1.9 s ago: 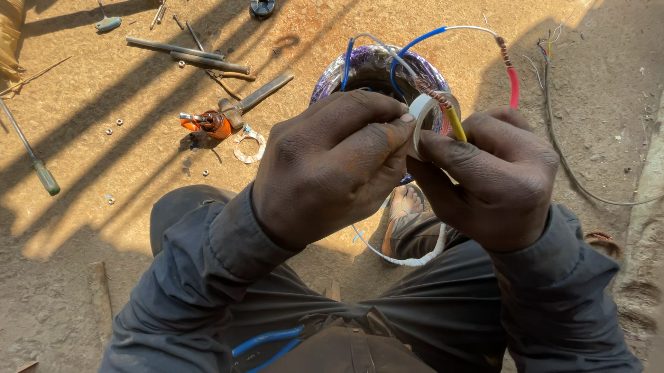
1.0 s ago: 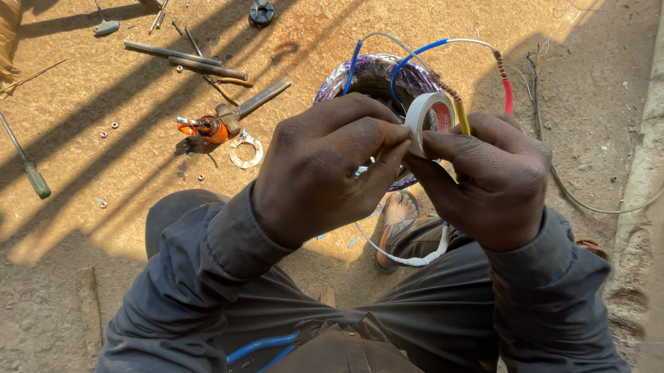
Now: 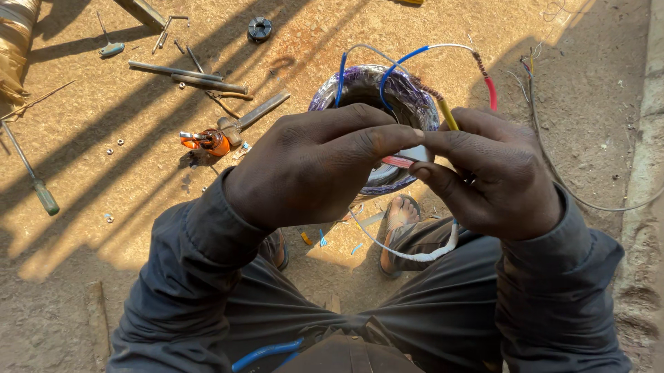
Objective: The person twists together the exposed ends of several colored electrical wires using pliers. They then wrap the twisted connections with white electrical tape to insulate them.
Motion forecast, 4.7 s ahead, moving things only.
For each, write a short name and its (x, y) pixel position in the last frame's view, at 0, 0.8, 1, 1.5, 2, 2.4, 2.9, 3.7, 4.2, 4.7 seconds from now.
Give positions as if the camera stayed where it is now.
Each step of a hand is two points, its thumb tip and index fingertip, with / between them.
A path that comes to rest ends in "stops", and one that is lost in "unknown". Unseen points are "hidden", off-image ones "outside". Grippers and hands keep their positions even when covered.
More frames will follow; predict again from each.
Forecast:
roll of white electrical tape: (407, 157) (404, 146) (419, 136) (465, 100) (465, 94) (454, 113) (449, 101) (391, 167) (463, 125) (400, 17)
yellow wire with twisted copper splice: (440, 99) (445, 95) (444, 99) (460, 118) (449, 131) (430, 154) (442, 148) (412, 161) (424, 139) (383, 65)
left hand: (383, 163)/(407, 138) (390, 162)/(387, 152) (412, 145)/(423, 126) (437, 140)/(457, 125) (453, 144)/(459, 132) (426, 127)/(432, 87) (419, 159)/(442, 136) (399, 188)/(381, 170) (432, 129)/(452, 34) (431, 76)/(417, 9)
right hand: (416, 173)/(414, 141) (437, 130)/(460, 92) (455, 131)/(487, 109) (470, 135)/(516, 104) (464, 128)/(447, 110) (454, 143)/(441, 124) (459, 129)/(438, 118) (426, 179)/(445, 156) (445, 149)/(463, 127) (432, 70)/(433, 48)

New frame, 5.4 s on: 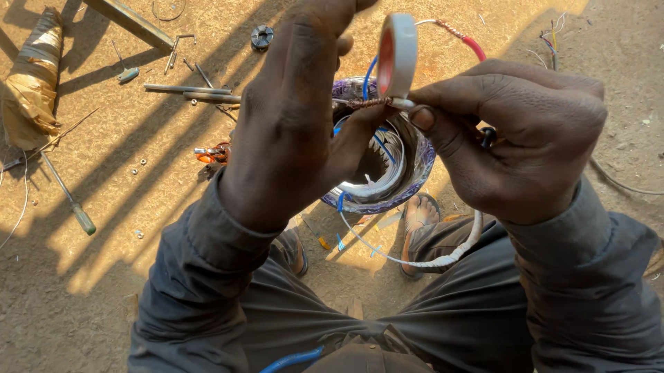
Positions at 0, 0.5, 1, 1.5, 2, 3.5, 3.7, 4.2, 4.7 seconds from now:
roll of white electrical tape: (396, 57) (373, 97) (386, 73) (362, 87) (388, 86) (368, 98) (387, 80) (376, 162) (364, 147)
yellow wire with twisted copper splice: (388, 102) (408, 101) (375, 121) (395, 107) (387, 115) (403, 124) (407, 121) (404, 140) (391, 148)
left hand: (391, 118)/(371, 42) (420, 151)/(392, 34) (363, 115)/(349, 43) (391, 152)/(373, 89) (379, 152)/(376, 98) (364, 145)/(370, 117) (353, 137)/(360, 102) (369, 171)/(371, 173) (359, 177)/(355, 153)
right hand: (423, 110)/(434, 95) (413, 119)/(416, 109) (414, 119)/(414, 109) (411, 121)/(417, 100) (422, 135)/(419, 112) (431, 122)/(434, 108) (418, 119)/(426, 105) (414, 136)/(419, 124) (414, 142)/(417, 128)

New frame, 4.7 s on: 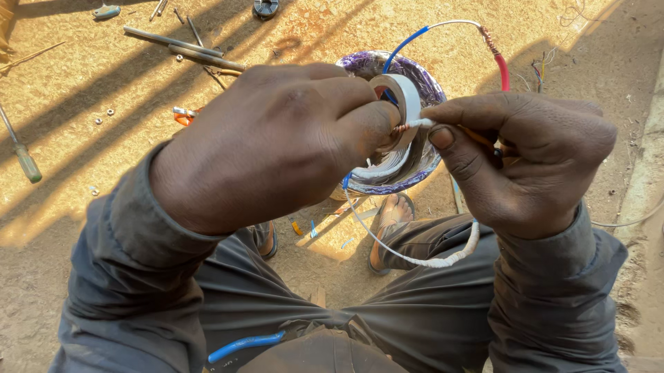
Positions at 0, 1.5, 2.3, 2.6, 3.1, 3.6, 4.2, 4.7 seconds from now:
roll of white electrical tape: (396, 112) (445, 148) (425, 124) (435, 57) (442, 60) (439, 48) (424, 131) (454, 68)
yellow wire with twisted copper splice: (413, 124) (439, 96) (438, 98) (429, 96) (426, 95) (423, 94) (442, 92) (425, 106)
left hand: (384, 143)/(385, 117) (423, 205)/(456, 116) (422, 163)/(455, 70) (408, 129)/(427, 47) (426, 140)/(432, 21) (407, 100)/(407, 3) (415, 183)/(436, 120) (411, 92)/outside
right hand: (438, 121)/(445, 106) (450, 113)/(461, 93) (451, 100)/(466, 82) (452, 99)/(465, 90) (448, 88)/(461, 70) (445, 92)/(459, 83) (460, 90)/(465, 78) (437, 99)/(451, 87)

